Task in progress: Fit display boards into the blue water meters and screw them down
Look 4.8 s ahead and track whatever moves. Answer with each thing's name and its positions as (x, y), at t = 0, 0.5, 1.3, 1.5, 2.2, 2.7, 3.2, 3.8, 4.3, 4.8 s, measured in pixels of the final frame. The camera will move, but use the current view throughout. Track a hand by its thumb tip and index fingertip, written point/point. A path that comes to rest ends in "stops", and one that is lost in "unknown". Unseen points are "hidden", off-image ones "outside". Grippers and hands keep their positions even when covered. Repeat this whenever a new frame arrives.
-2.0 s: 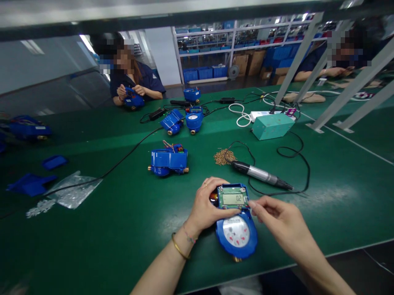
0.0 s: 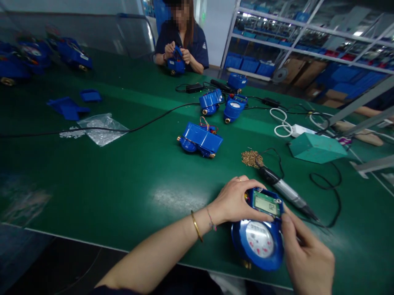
blue water meter with white dial: (258, 232) (256, 228) (264, 231) (263, 232) (272, 229) (272, 231) (265, 235) (263, 234) (267, 236) (268, 236)
green LCD display board in blue frame: (267, 204) (264, 202) (269, 205) (268, 205) (272, 205) (278, 203) (277, 205) (274, 205) (277, 209) (273, 210)
left hand: (275, 226)/(268, 195) (263, 218)/(269, 188) (273, 223)/(273, 193) (273, 224)/(272, 192) (275, 224)/(277, 191) (276, 226)/(279, 187) (268, 214)/(263, 197) (267, 214)/(264, 190) (259, 209)/(267, 196) (260, 222)/(271, 189)
right hand: (283, 217)/(282, 208) (279, 212)/(278, 198) (284, 213)/(280, 196) (285, 214)/(280, 197) (276, 216)/(278, 190) (277, 215)/(283, 193) (280, 215)/(283, 194) (277, 218)/(283, 195) (278, 220)/(283, 197) (276, 222)/(281, 198)

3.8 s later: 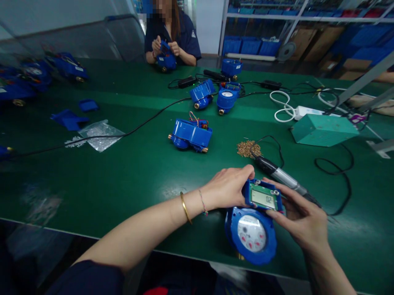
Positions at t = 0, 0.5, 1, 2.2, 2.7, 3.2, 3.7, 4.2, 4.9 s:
blue water meter with white dial: (251, 226) (255, 228) (252, 228) (252, 225) (251, 227) (244, 211) (244, 213) (244, 222) (250, 227)
green LCD display board in blue frame: (263, 197) (265, 201) (262, 202) (258, 198) (257, 200) (255, 202) (257, 209) (256, 207) (261, 209)
small brass screw: hidden hidden hidden hidden hidden hidden hidden (248, 147) (248, 188)
left hand: (256, 206)/(253, 182) (247, 202)/(257, 188) (245, 215)/(259, 181) (257, 214)/(258, 186) (257, 215)/(256, 186) (253, 219)/(252, 187) (257, 233)/(255, 195) (259, 230)/(259, 193) (255, 226)/(251, 188)
right hand: (266, 210)/(272, 186) (267, 212)/(271, 188) (265, 214)/(268, 189) (278, 216)/(275, 189) (277, 215)/(272, 200) unknown

